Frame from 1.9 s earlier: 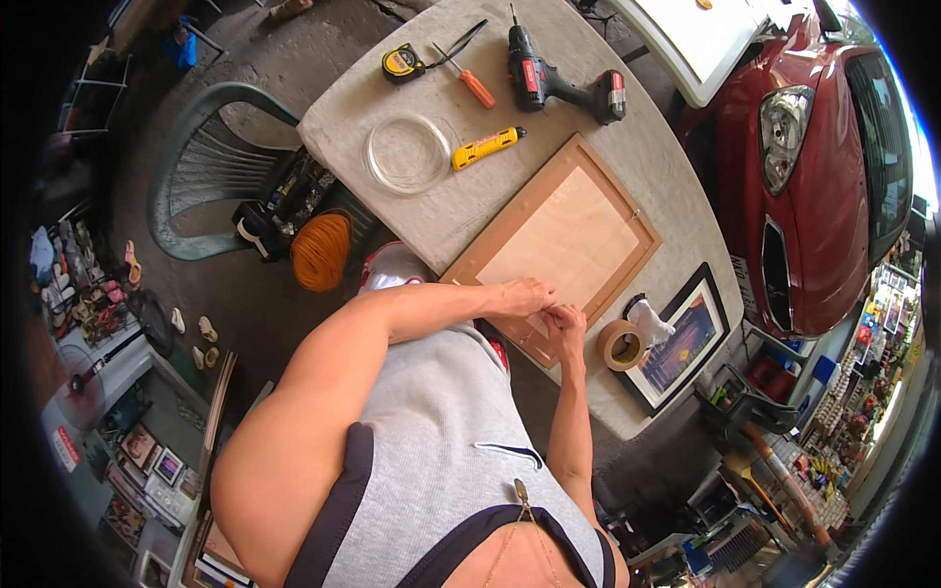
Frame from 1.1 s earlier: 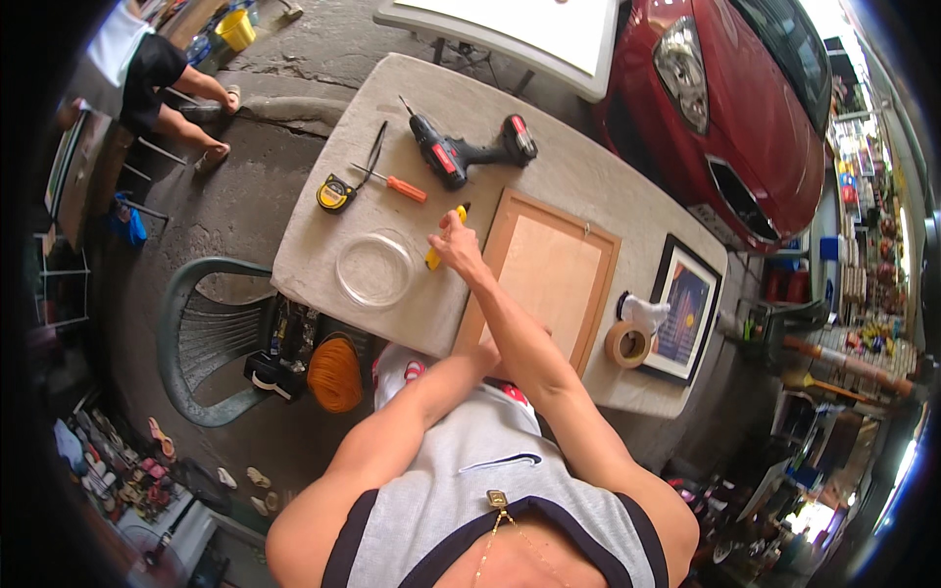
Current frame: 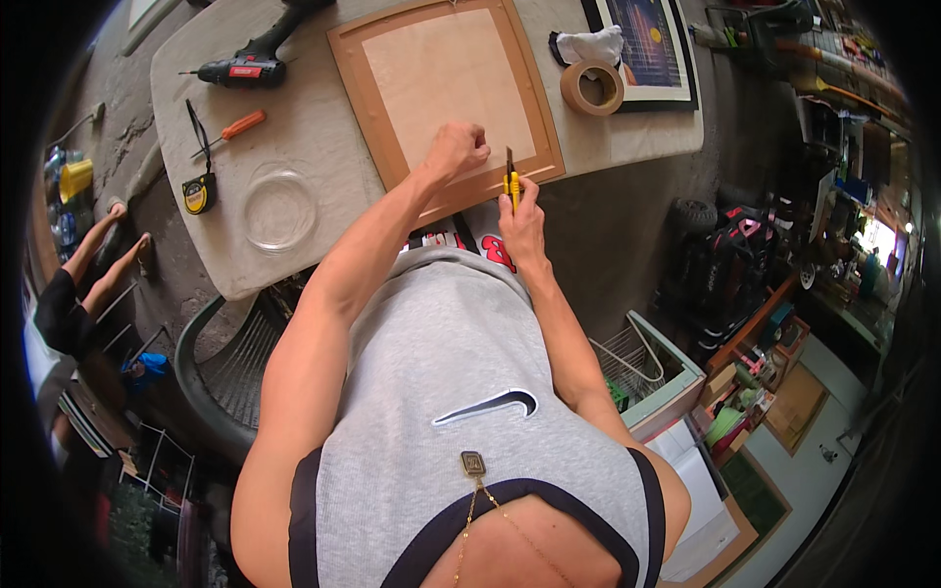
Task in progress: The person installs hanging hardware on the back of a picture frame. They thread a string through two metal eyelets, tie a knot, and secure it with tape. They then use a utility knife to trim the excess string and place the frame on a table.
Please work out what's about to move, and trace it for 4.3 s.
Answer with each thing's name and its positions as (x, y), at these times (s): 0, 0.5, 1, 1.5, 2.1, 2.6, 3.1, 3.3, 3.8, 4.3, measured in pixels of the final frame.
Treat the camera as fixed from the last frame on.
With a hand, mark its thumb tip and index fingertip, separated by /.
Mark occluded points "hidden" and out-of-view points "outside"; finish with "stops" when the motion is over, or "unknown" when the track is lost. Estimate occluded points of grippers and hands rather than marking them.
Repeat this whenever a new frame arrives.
yellow utility knife: (512, 181) (499, 185) (493, 183) (490, 182) (490, 183) (496, 170) (341, 142) (308, 124) (334, 157) (334, 157)
left hand: (486, 148)/(479, 145) (477, 151)/(475, 152) (479, 152)/(472, 151) (477, 151)/(473, 151) (475, 147)/(473, 151) (443, 152)/(439, 159) (394, 310)/(397, 311) (446, 343)/(449, 341) (492, 351)/(497, 349) (517, 365)/(520, 363)
right hand: (505, 195)/(519, 181) (494, 201)/(509, 171) (489, 202)/(502, 171) (485, 203)/(497, 170) (484, 204)/(499, 171) (494, 192)/(499, 145) (355, 163)/(332, 119) (324, 144)/(305, 102) (316, 275)/(297, 269) (333, 328)/(334, 319)

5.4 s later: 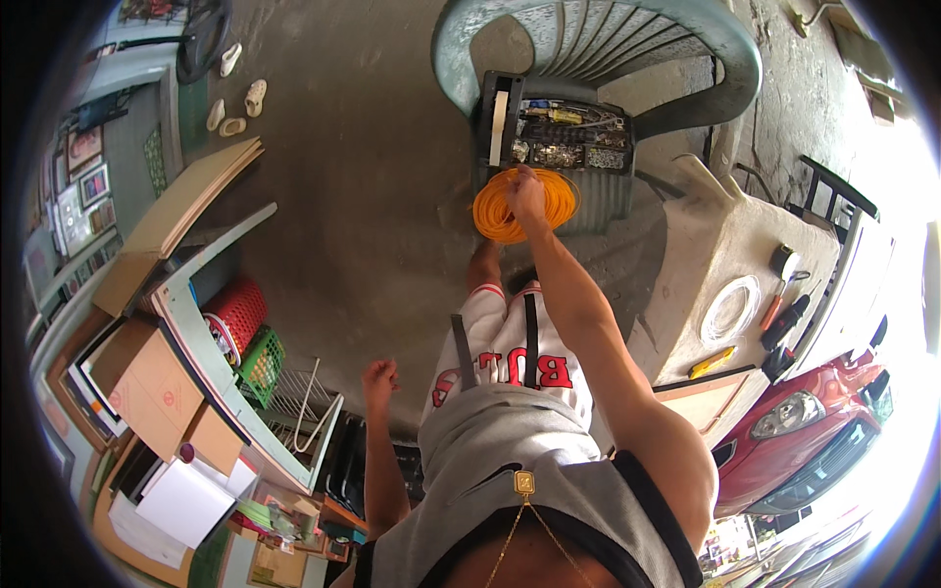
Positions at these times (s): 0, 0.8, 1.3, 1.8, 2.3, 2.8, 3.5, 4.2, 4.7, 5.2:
clear hanging string: hidden hidden (668, 418) (654, 421) (639, 424) (635, 421) stops
small piece of masking tape: hidden (613, 398) (593, 445) (605, 440) (618, 435) (630, 430) (635, 416) (635, 417) (635, 415) hidden
left hand: (391, 362)/(393, 366) (615, 215)/(609, 215) (642, 214)/(634, 208) (722, 351)/(721, 345) (641, 424)/(641, 421) (640, 417)/(642, 415) stops
right hand: (504, 177)/(508, 177) (608, 402)/(608, 401) (590, 445)/(591, 443) (637, 422)/(648, 432) (637, 424)/(642, 438) (636, 427)/(630, 427) (637, 419)/(638, 408) stops

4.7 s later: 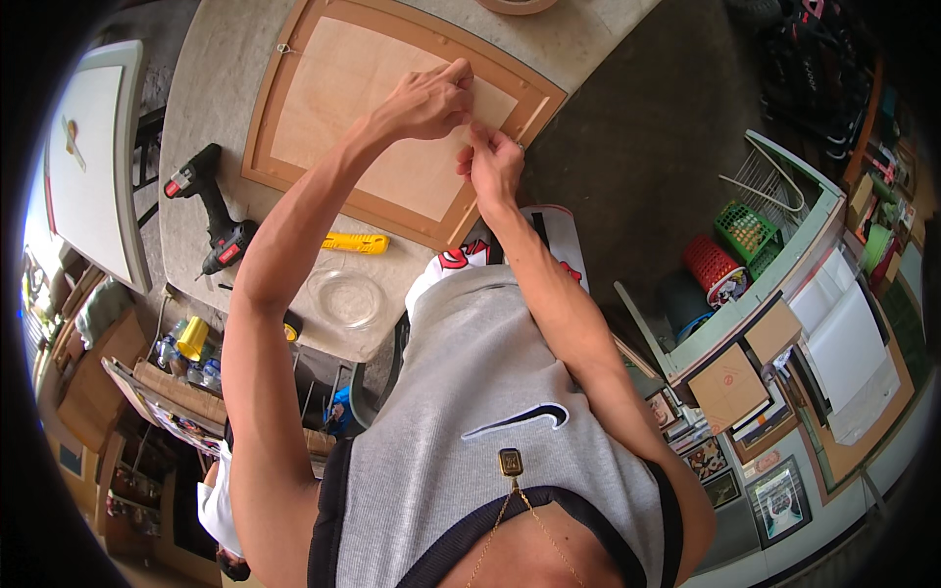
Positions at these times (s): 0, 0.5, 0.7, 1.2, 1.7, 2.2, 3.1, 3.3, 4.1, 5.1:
right hand: (475, 123)/(464, 142) (469, 119)/(471, 150) (479, 121)/(477, 153) (476, 131)/(479, 127) (479, 128)/(484, 128) (475, 123)/(483, 113) (483, 122)/(489, 86) (475, 124)/(470, 88) (476, 121)/(488, 91) (476, 120)/(488, 72)

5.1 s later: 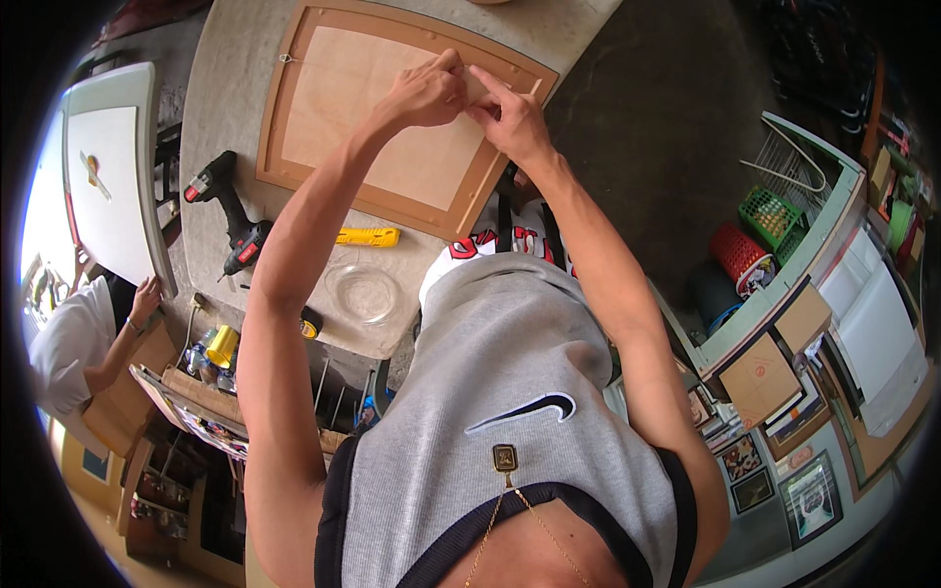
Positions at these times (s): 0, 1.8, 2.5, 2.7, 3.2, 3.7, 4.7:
clear hanging string: (469, 107) (468, 113) (467, 104) (466, 112) (422, 88) (381, 68) (391, 79)
left hand: (460, 103)/(454, 102) (460, 109)/(456, 108) (460, 97)/(459, 88) (435, 125)/(426, 119) (414, 204)/(407, 204) (476, 233)/(470, 237) (532, 250)/(531, 253)
right hand: (474, 110)/(480, 62) (476, 120)/(479, 70) (471, 105)/(475, 60) (473, 107)/(476, 61) (478, 101)/(448, 61) (388, 66)/(362, 60) (413, 71)/(399, 68)

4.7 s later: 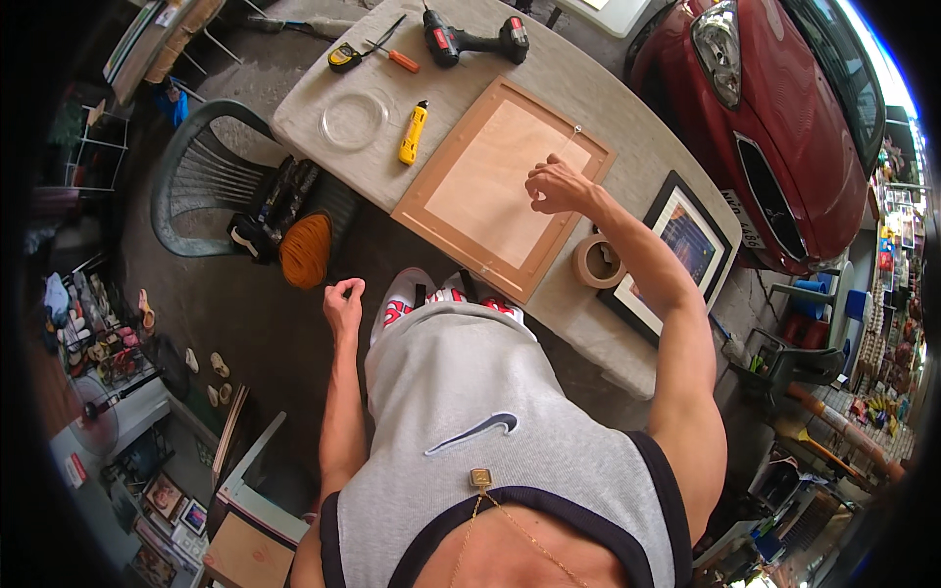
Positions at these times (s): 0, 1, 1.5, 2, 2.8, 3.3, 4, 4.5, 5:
black picture frame with brown backing: (504, 188) (335, 168) (204, 338) (195, 361) (178, 342) (171, 394) (165, 500) (167, 533) (176, 545)
clear hanging string: (532, 191) hidden hidden hidden hidden hidden hidden (173, 527) (186, 542)
left hand: (360, 283)/(355, 282) (328, 338)/(327, 338) (406, 416)/(407, 418) (328, 452)/(333, 449) (228, 431)/(232, 429) (204, 462)/(208, 460) (196, 527)/(195, 518) (181, 537)/(182, 536) (187, 549)/(189, 549)
right hand: (535, 206)/(538, 198) (391, 170)/(367, 126) (218, 326)/(185, 292) (203, 361)/(190, 337) (185, 331)/(188, 321) (175, 383)/(176, 374) (163, 487)/(162, 484) (168, 518)/(164, 518) (166, 499)/(161, 490)

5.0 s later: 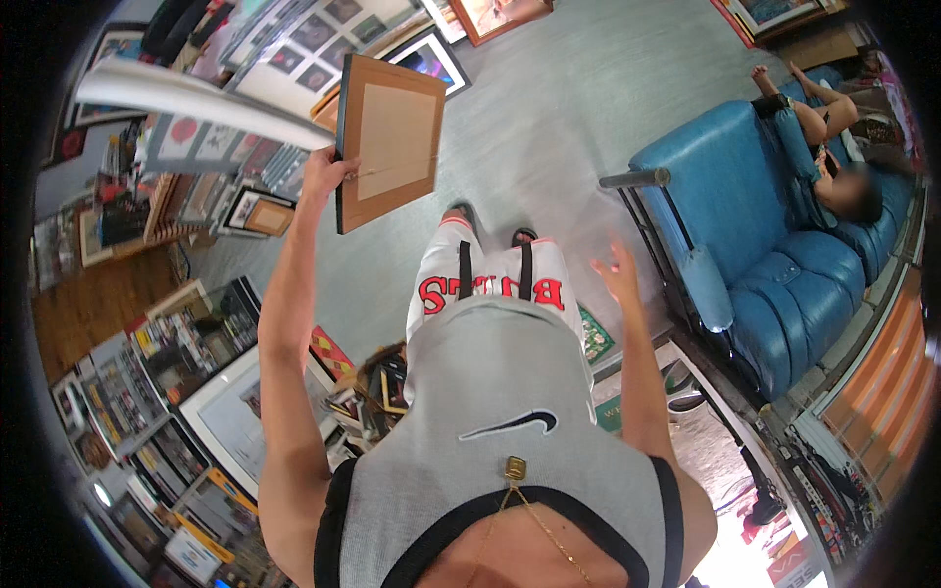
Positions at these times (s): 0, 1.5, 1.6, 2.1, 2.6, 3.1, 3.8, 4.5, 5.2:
black picture frame with brown backing: (388, 141) (426, 62) (427, 58) (437, 70) hidden hidden hidden hidden hidden
short clear string offcut: hidden hidden hidden hidden hidden (611, 526) (649, 569) (650, 555) hidden
left hand: (357, 161)/(353, 157) (394, 88)/(389, 81) (391, 82)/(386, 76) (426, 221)/(429, 200) (524, 422)/(542, 403) (612, 527)/(613, 520) (653, 568)/(650, 566) (654, 554)/(655, 552) (644, 564)/(647, 560)
right hand: (590, 266)/(612, 243) (425, 297)/(440, 311) (422, 301)/(436, 312) (447, 259)/(464, 258) (538, 428)/(546, 423) (610, 527)/(611, 524) (647, 572)/(647, 571) (592, 526)/(591, 523) outside

